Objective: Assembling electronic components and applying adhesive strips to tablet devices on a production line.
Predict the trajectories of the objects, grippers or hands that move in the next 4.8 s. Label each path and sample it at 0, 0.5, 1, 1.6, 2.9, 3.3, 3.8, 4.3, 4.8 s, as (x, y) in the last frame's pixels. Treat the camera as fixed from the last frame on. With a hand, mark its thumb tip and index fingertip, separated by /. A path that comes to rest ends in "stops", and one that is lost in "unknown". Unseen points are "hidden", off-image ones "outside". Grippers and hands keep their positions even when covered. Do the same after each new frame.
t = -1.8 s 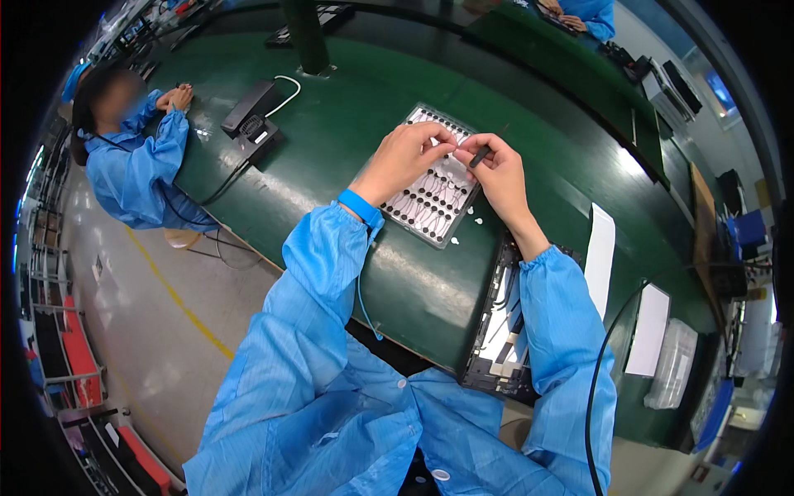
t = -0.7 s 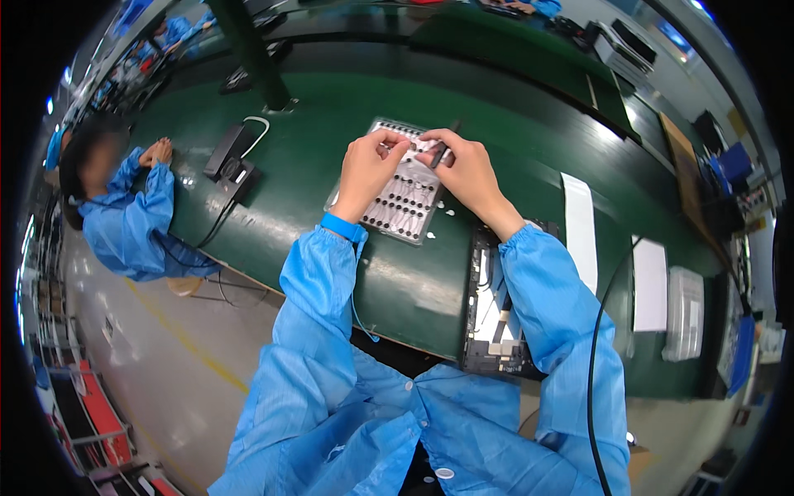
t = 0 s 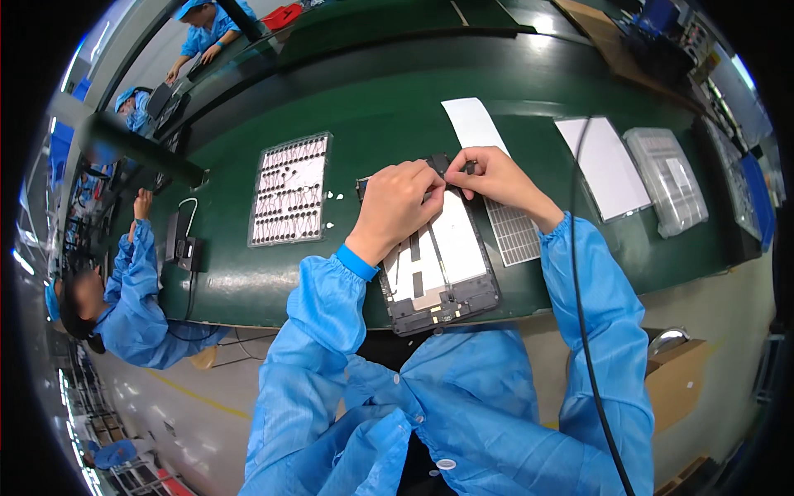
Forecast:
open black tablet chassis: (433, 250) (433, 250) (433, 250) (418, 233) (251, 114) stops
open black tablet chassis: hidden hidden hidden (273, 37) (325, 26) (329, 25) (343, 22) (416, 172) (412, 209)
left hand: (438, 187)/(433, 187) (430, 194)/(429, 189) (435, 185)/(424, 182) (394, 192)/(395, 187) (419, 235)/(420, 227) (423, 238)/(426, 231) (416, 223)/(423, 223) (351, 162)/(407, 167) (378, 213)/(357, 182)
right hand: (445, 175)/(449, 178) (436, 182)/(447, 172) (446, 183)/(465, 172) (468, 212)/(487, 193) (354, 39)/(343, 32) (363, 38)/(349, 31) (388, 11)/(376, 6) (460, 94)/(446, 78) (501, 128)/(492, 115)

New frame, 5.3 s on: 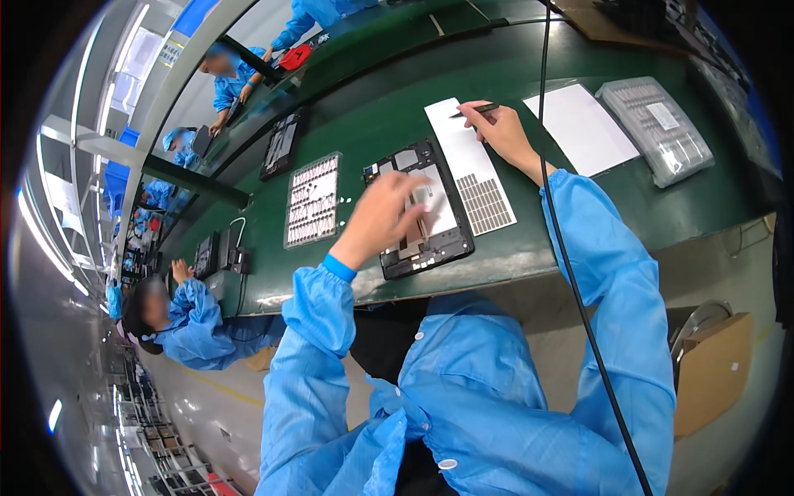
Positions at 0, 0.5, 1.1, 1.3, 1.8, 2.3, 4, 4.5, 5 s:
black tweezers: (476, 109) (503, 146) (509, 149) (510, 147) (523, 124) (415, 147) (516, 153) (514, 153) (448, 128)
open black tablet chassis: (419, 211) (419, 211) (419, 211) (419, 211) (419, 211) (426, 224) (427, 231) stops
small grey adhesive strip: hidden hidden hidden (486, 174) (497, 140) hidden hidden hidden hidden
small grey adhesive strip: hidden hidden hidden hidden hidden hidden hidden (492, 183) (448, 176)
left hand: (421, 208)/(429, 180) (463, 214)/(484, 192) (464, 217)/(488, 193) (465, 219)/(489, 193) (430, 190)/(445, 155) (390, 205)/(379, 166) (476, 218)/(494, 195) (480, 218)/(497, 194) (415, 198)/(416, 189)
right hand: (464, 110)/(460, 110) (486, 150)/(490, 152) (493, 153)/(498, 156) (495, 150)/(499, 153) (520, 112)/(513, 126) (401, 154)/(409, 158) (504, 151)/(509, 153) (502, 152)/(508, 155) (435, 128)/(445, 136)

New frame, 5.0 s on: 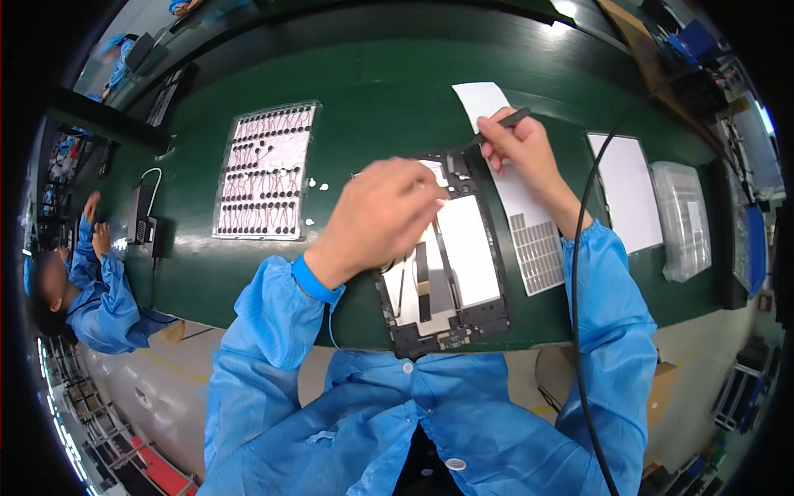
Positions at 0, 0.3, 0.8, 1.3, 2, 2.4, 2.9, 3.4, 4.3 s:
black tweezers: (499, 126) (480, 140) (481, 140) (496, 134) (494, 140) (312, 119) (299, 137) (305, 127) (297, 134)
small grey adhesive strip: (473, 187) (441, 171) (439, 174) hidden hidden hidden hidden hidden hidden
left hand: (435, 216)/(440, 204) (419, 191)/(429, 178) (419, 194)/(434, 179) (427, 199)/(442, 180) (269, 151)/(264, 147) (277, 152)/(273, 149) (271, 146)/(266, 147) (271, 140)/(275, 132) (267, 139)/(276, 143)
right hand: (483, 121)/(486, 133) (465, 132)/(470, 142) (463, 133)/(469, 144) (478, 132)/(482, 130) (462, 130)/(446, 128) (290, 128)/(288, 123) (284, 152)/(283, 141) (283, 136)/(286, 131) (279, 148)/(278, 138)

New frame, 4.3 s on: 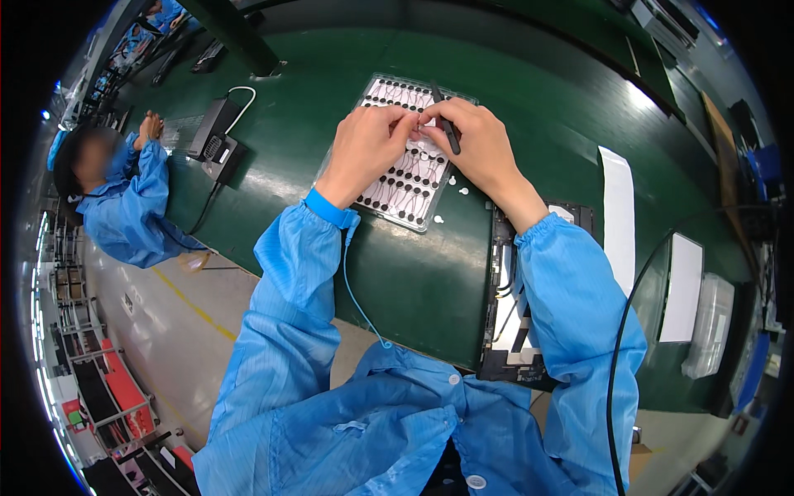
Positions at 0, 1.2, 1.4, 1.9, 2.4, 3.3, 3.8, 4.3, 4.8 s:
black tweezers: (447, 124) (460, 123) (501, 128) (624, 235) (601, 250) (596, 236) (619, 253) (623, 303) hidden
open black tablet chassis: (515, 304) (515, 304) (515, 304) (515, 304) (515, 304) (515, 304) (515, 304) (552, 293) (558, 79)
small round wired component: (417, 123) (418, 113) (453, 115) (596, 225) (578, 232) (572, 236) hidden hidden hidden
left hand: (413, 114)/(416, 122) (411, 99)/(418, 112) (448, 111)/(457, 117) (585, 227)/(589, 225) (565, 237)/(558, 232) (565, 240)/(556, 232) (561, 226)/(575, 211) (562, 249)/(577, 240) (564, 251)/(577, 235)
right hand: (422, 129)/(425, 118) (432, 119)/(436, 108) (475, 120)/(476, 115) (605, 225)/(601, 222) (585, 242)/(587, 232) (574, 236)/(585, 223) (603, 262)/(617, 240) (588, 305)/(623, 287) (595, 78)/(609, 74)

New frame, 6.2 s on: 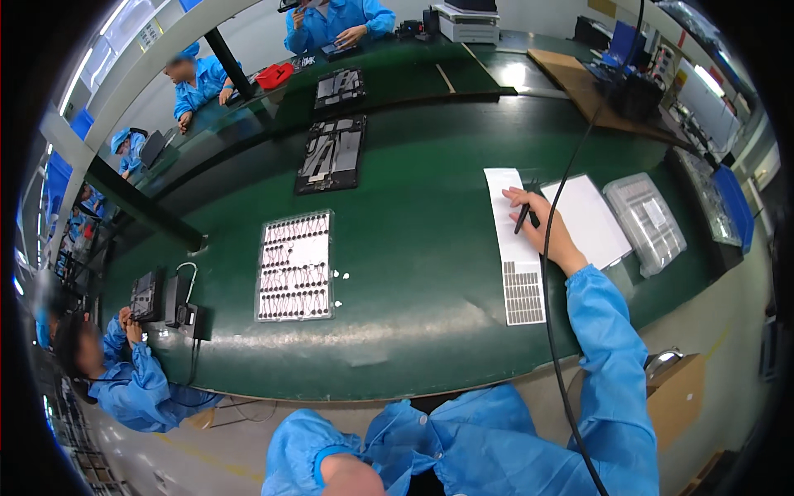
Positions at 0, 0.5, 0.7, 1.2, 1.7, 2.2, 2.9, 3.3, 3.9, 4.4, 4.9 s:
black tweezers: (522, 217) (392, 121) (350, 100) hidden hidden hidden (548, 203) (525, 206) (525, 234) (538, 214) (453, 215)
open black tablet chassis: (339, 87) (339, 87) (339, 87) (340, 79) (362, 84) (373, 66) (430, 275) (428, 282) (428, 282) (428, 282) (433, 303)
small grey adhesive strip: hidden hidden hidden hidden hidden hidden hidden hidden (495, 260) (503, 231) (424, 245)
left hand: outside (397, 383)/(408, 378) (425, 382)/(439, 371) (414, 368)/(428, 355) (432, 371)/(444, 358) (412, 331)/(425, 327) (413, 282)/(378, 233) (417, 294)/(409, 241) (482, 295)/(506, 273) (478, 282)/(503, 259) (389, 258)/(388, 233)
right hand: (513, 215)/(515, 204) (377, 127)/(386, 120) (343, 105)/(345, 96) (337, 102)/(334, 99) (390, 109)/(371, 97) (414, 50)/(406, 38) (533, 203)/(521, 192) (509, 200)/(500, 186) (508, 239)/(507, 241) (525, 213)/(517, 218) (448, 209)/(448, 212)

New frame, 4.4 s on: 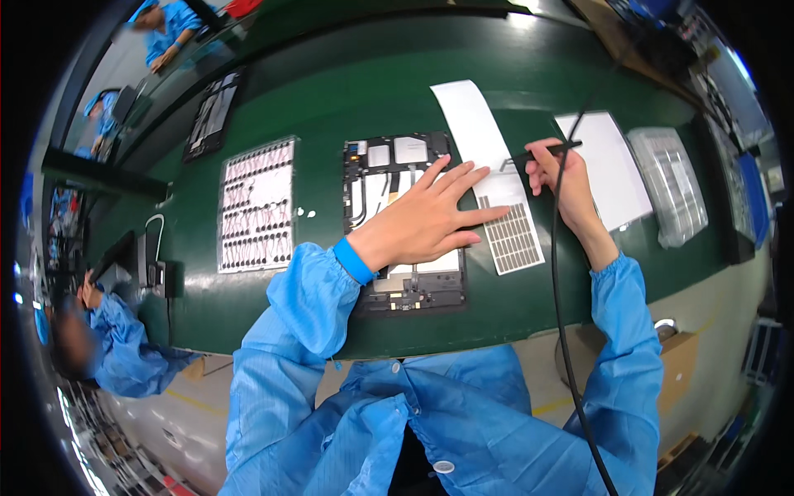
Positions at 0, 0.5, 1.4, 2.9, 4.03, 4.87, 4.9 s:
black tweezers: (548, 150) (442, 141) (394, 157) (410, 131) (548, 142) (441, 130) (441, 132)
open black tablet chassis: (404, 223) (414, 247) (403, 256) (410, 255) stops
small grey adhesive strip: (504, 165) (405, 177) (370, 196) hidden hidden hidden hidden
small grey adhesive strip: hidden hidden hidden hidden (494, 167) (410, 174) (410, 175)
left hand: (470, 225)/(501, 200) (362, 192)/(361, 162) (352, 221)/(350, 189) (351, 221)/(362, 202) (474, 244)/(498, 223) (393, 202)/(395, 175) (393, 203)/(395, 176)
right hand: (533, 147)/(522, 151) (435, 134)/(436, 137) (381, 155)/(387, 156) (396, 136)/(397, 133) (529, 138)/(522, 143) (424, 131)/(428, 140) (424, 131)/(428, 140)

